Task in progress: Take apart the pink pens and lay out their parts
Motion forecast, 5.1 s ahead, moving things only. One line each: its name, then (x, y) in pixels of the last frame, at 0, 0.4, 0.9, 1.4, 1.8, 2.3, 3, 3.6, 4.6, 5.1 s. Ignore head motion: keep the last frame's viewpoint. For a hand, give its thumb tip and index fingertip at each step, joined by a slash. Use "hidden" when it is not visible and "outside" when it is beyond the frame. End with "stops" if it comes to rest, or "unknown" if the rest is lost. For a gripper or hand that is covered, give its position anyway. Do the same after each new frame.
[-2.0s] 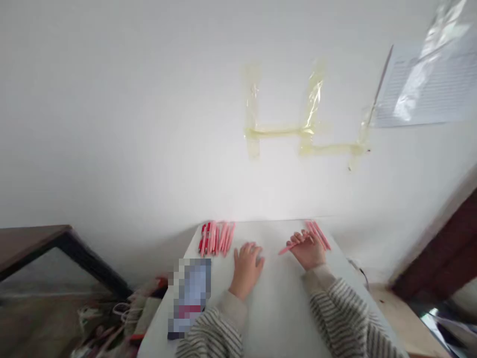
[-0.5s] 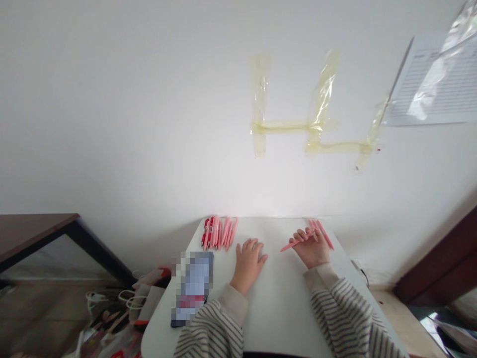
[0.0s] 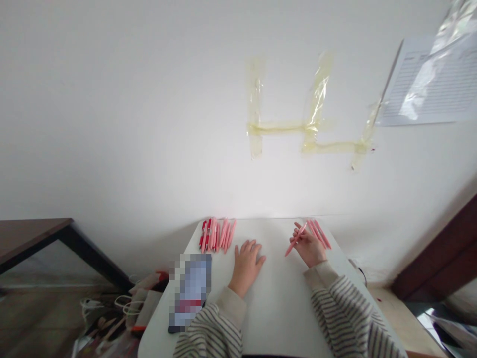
pink pen: (296, 240) (303, 225) (306, 227) (304, 228) (310, 234) stops
pink pen section with white refill: (231, 235) (231, 235) (231, 235) (231, 235) (231, 235) (231, 235) (236, 231) (238, 233) (263, 241) (265, 245)
left hand: (262, 257)/(262, 247) (262, 258)/(263, 248) (262, 258)/(262, 247) (262, 257)/(263, 247) (259, 254)/(259, 246) (245, 245)/(239, 235) (242, 244)/(234, 234) (236, 244)/(235, 242) (251, 246)/(253, 245) (256, 247)/(257, 246)
right hand: (300, 233)/(298, 225) (302, 229)/(301, 226) (301, 231)/(300, 229) (301, 231)/(297, 229) (285, 243)/(278, 236) (284, 244)/(279, 236) (284, 244)/(279, 236) (284, 244)/(279, 236) (284, 241)/(280, 230) (282, 241)/(279, 241)

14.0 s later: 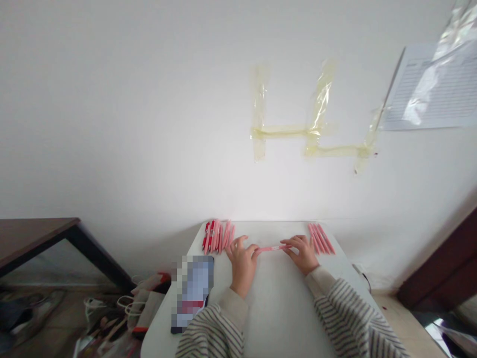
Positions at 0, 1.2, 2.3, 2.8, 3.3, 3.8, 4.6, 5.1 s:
pink pen section with white refill: (267, 249) (266, 248) (262, 246) (261, 242) (253, 235) (245, 239) stops
left hand: (258, 250)/(259, 249) (258, 249)/(259, 250) (252, 248)/(254, 248) (249, 246)/(251, 246) (245, 244)/(246, 245) (240, 247)/(236, 245) (241, 252)/(239, 249) (244, 252)/(242, 247)

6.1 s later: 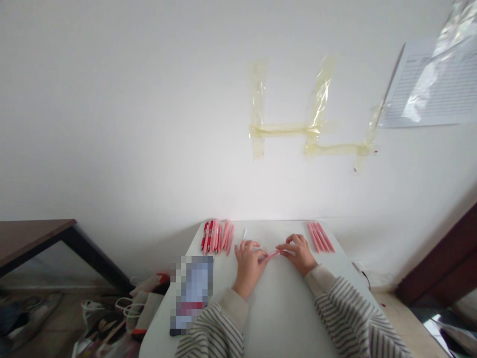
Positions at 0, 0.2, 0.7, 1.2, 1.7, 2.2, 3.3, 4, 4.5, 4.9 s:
small pink pen piece: hidden hidden hidden (253, 260) (252, 265) (262, 254) (266, 251) (268, 255) stops
left hand: (268, 258)/(268, 257) (268, 258)/(267, 258) (264, 256)/(263, 250) (251, 260)/(256, 256) (246, 266)/(249, 265) (260, 251)/(260, 253) (265, 254)/(265, 252) (266, 257)/(267, 253) stops

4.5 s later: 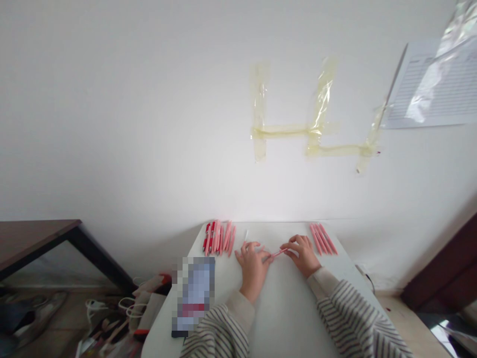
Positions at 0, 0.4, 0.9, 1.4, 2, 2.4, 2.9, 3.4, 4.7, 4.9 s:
small pink pen piece: (271, 259) (271, 259) (271, 259) (263, 248) stops

